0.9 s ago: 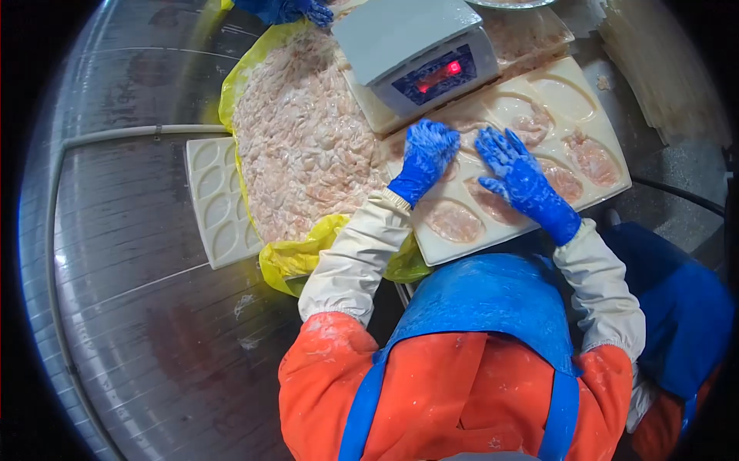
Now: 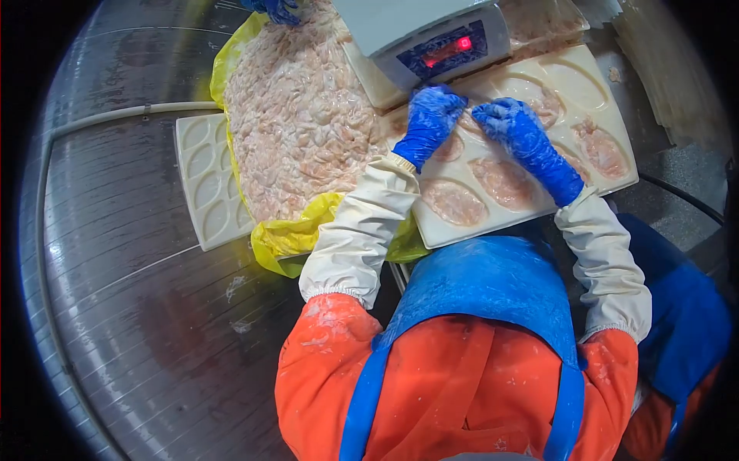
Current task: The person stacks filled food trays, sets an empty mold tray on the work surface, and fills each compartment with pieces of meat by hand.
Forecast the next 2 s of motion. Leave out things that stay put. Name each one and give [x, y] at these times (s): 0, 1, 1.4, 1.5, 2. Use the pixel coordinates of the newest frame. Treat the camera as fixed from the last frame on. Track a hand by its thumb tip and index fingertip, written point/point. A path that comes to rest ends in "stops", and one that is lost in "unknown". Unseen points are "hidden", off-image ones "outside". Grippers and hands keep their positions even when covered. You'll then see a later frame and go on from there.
pale pink piece of raw meat: [468, 116] [473, 112] [474, 109] stops
left hand: [460, 107]/[461, 104] [450, 131]/[463, 107] [435, 129]/[430, 107] [437, 133]/[431, 109] [525, 141]/[520, 122]
right hand: [488, 126]/[480, 115] [489, 142]/[479, 122] [449, 138]/[436, 98] [450, 141]/[437, 102] [566, 158]/[563, 126]

